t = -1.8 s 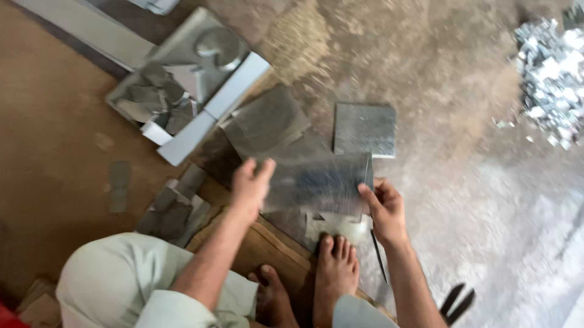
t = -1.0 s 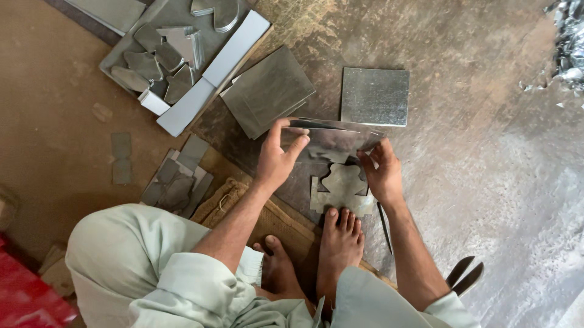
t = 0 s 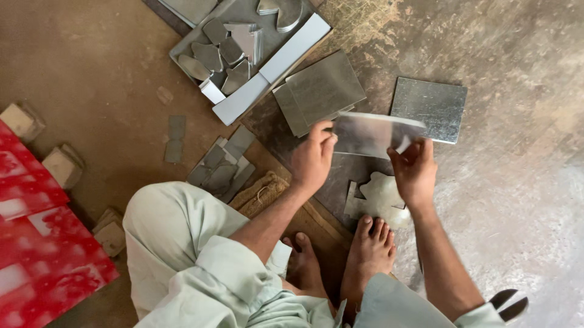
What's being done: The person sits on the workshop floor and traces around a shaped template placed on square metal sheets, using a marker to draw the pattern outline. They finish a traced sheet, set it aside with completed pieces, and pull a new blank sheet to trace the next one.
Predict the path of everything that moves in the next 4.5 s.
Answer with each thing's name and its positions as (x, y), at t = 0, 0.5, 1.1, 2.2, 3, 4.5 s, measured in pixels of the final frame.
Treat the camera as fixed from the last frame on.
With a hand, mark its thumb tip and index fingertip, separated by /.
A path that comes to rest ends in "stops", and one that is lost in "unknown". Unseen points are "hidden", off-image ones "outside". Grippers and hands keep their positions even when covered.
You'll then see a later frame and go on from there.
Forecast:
shaped metal template: (379, 200) (379, 200) (379, 200) (394, 191) (385, 180) (391, 187)
small bunch of square metal sheets: (376, 135) (305, 105) (302, 110) stops
square metal sheet: (429, 109) (428, 109) (454, 115) (396, 189) (385, 177) (388, 180)
left hand: (330, 140)/(327, 128) (280, 124)/(265, 117) (333, 142)/(318, 122) (366, 181)/(361, 174) (354, 200)/(361, 168) (379, 188)/(393, 171)
right hand: (393, 150)/(408, 145) (421, 124)/(479, 109) (471, 123)/(483, 121) (419, 208)/(426, 205) (402, 209)/(419, 189) (399, 219)/(406, 193)

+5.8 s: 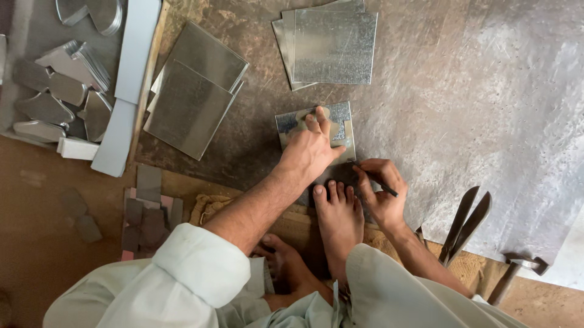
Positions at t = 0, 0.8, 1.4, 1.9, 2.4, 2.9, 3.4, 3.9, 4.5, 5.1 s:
thin black marker: (377, 180) (396, 183) (316, 191) (313, 195) (311, 195) (318, 197) (373, 185) (374, 185) (381, 179) (375, 181)
left hand: (322, 151)/(336, 144) (321, 151)/(338, 145) (319, 153)/(339, 148) (318, 152)/(339, 149) (324, 153)/(338, 150) (315, 152)/(340, 149) (312, 152)/(339, 147) (310, 153)/(339, 148) (315, 151)/(339, 148) (316, 151)/(338, 147)
right hand: (362, 171)/(364, 165) (373, 169)/(375, 166) (298, 186)/(299, 175) (302, 188)/(302, 180) (295, 187)/(294, 178) (308, 189)/(309, 183) (356, 170)/(361, 166) (358, 169)/(361, 167) (360, 172)/(364, 167) (352, 173)/(356, 167)

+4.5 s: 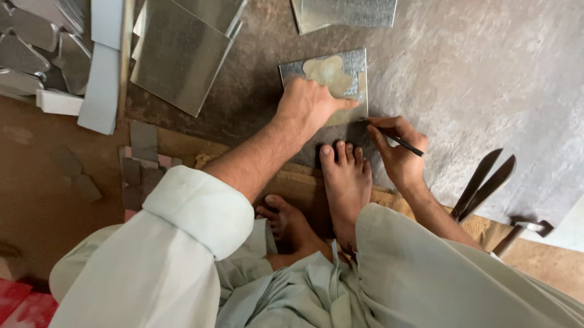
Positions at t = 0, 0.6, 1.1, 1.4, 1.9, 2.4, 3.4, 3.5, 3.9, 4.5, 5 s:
thin black marker: (395, 138) (388, 140) (416, 86) (322, 47) (310, 66) (320, 90) (322, 72) (315, 76) (318, 73) (277, 60) (299, 53)
left hand: (323, 106)/(349, 103) (324, 106)/(348, 102) (339, 127)/(353, 94) (345, 136)/(348, 91) (348, 142)/(351, 94) (349, 145)/(351, 100) (346, 129)/(352, 94) (345, 132)/(349, 97) (344, 125)/(358, 93) stops
right hand: (371, 130)/(377, 124) (363, 131)/(368, 124) (377, 83)/(382, 78) (305, 71)/(302, 65) (296, 84)/(296, 79) (306, 105)/(302, 99) (298, 86)/(296, 82) (299, 89)/(297, 84) (310, 100)/(305, 96) (278, 104)/(281, 92) (292, 94)/(288, 89)

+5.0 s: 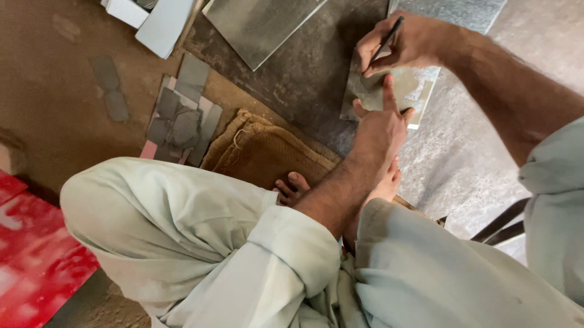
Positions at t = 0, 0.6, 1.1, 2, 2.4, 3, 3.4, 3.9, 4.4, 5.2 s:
thin black marker: (384, 43) (382, 33) (398, 24) (425, 30) (445, 47) (437, 91) (438, 91) (453, 93) (433, 116) (463, 70)
left hand: (389, 127)/(411, 105) (393, 121)/(411, 104) (396, 121)/(408, 104) (396, 119)/(405, 104) (404, 114)/(388, 91) (385, 118)/(408, 102) (379, 121)/(406, 106) (386, 122)/(409, 107) (375, 124)/(406, 106) (384, 129)/(411, 108)
right hand: (360, 81)/(357, 75) (368, 71)/(367, 64) (376, 60)/(371, 55) (394, 52)/(388, 49) (414, 62)/(410, 54) (420, 69)/(424, 65) (419, 73)/(425, 68) (422, 88)/(425, 83) (419, 96)/(425, 93) (432, 91)/(429, 89)

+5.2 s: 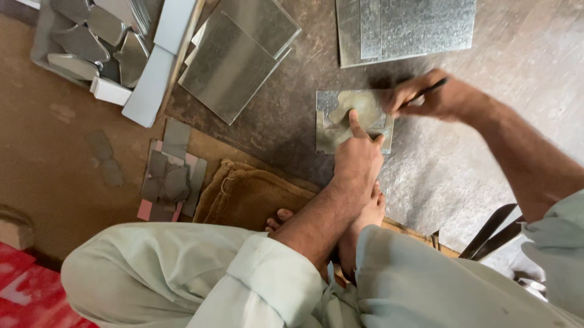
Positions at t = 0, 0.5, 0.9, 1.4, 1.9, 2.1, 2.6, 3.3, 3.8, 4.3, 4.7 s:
shaped metal template: (354, 122) (354, 122) (354, 122) (354, 122) (354, 122) (354, 122) (354, 122) (354, 122) (359, 139) (367, 144) (367, 144)
thin black marker: (420, 95) (435, 120) (415, 119) (397, 144) (420, 126) (410, 137) (414, 118) (416, 155) (415, 160) (414, 166) (414, 166)
square metal sheet: (355, 121) (355, 121) (355, 121) (355, 121) (355, 121) (355, 121) (355, 121) (355, 121) (357, 125) (283, 117) (317, 121)
square metal sheet: (427, 25) (427, 25) (427, 25) (427, 25) (427, 25) (427, 25) (427, 25) (427, 25) (427, 25) (426, 5) (363, 112)
left hand: (361, 157)/(383, 133) (363, 156)/(381, 133) (362, 150)/(382, 132) (357, 154)/(368, 130) (359, 153)/(383, 133) (357, 154)/(370, 134) (364, 149)/(375, 131) (343, 133)/(344, 100) (318, 117)/(308, 104) (252, 106)/(250, 98) (297, 111)/(298, 104)
right hand: (397, 117)/(394, 115) (408, 121)/(410, 112) (386, 117)/(389, 112) (380, 131)/(384, 126) (391, 121)/(396, 119) (388, 126)/(393, 121) (393, 129)/(390, 125) (423, 174)/(429, 164) (378, 146)/(402, 132) (426, 39)/(485, 23) (408, 120)/(414, 114)

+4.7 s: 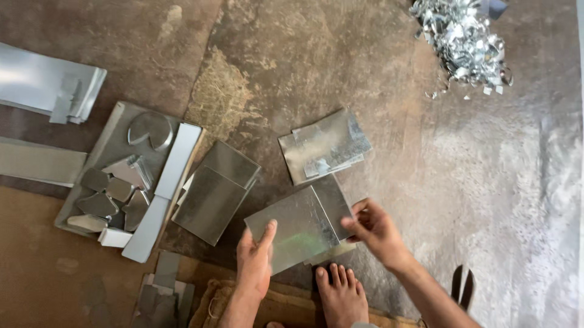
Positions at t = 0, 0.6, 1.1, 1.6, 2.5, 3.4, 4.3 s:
shaped metal template: (334, 251) (334, 251) (334, 251) (334, 251) (334, 251) (334, 251) (325, 232)
square metal sheet: (287, 231) (286, 232) (277, 231) (282, 223) (320, 234) (224, 180) (224, 180)
square metal sheet: (315, 217) (313, 217) (302, 218) (306, 209) (318, 235) (223, 180) hidden
square metal sheet: (330, 143) (330, 143) (329, 147) (342, 192) (318, 235) (223, 180) hidden
square metal sheet: hidden hidden hidden (312, 151) (312, 151) (316, 153) (351, 166)
left hand: (267, 226)/(268, 220) (263, 228)/(264, 222) (257, 228)/(257, 222) (262, 221)/(262, 218) (295, 245)/(285, 217) (238, 210)/(221, 200) (307, 233)/(306, 211)
right hand: (353, 216)/(358, 211) (328, 286)/(326, 265) (335, 156)/(370, 135) (370, 195)/(371, 189) (332, 241)/(340, 226) (319, 159)/(350, 142) (373, 174)/(378, 167)

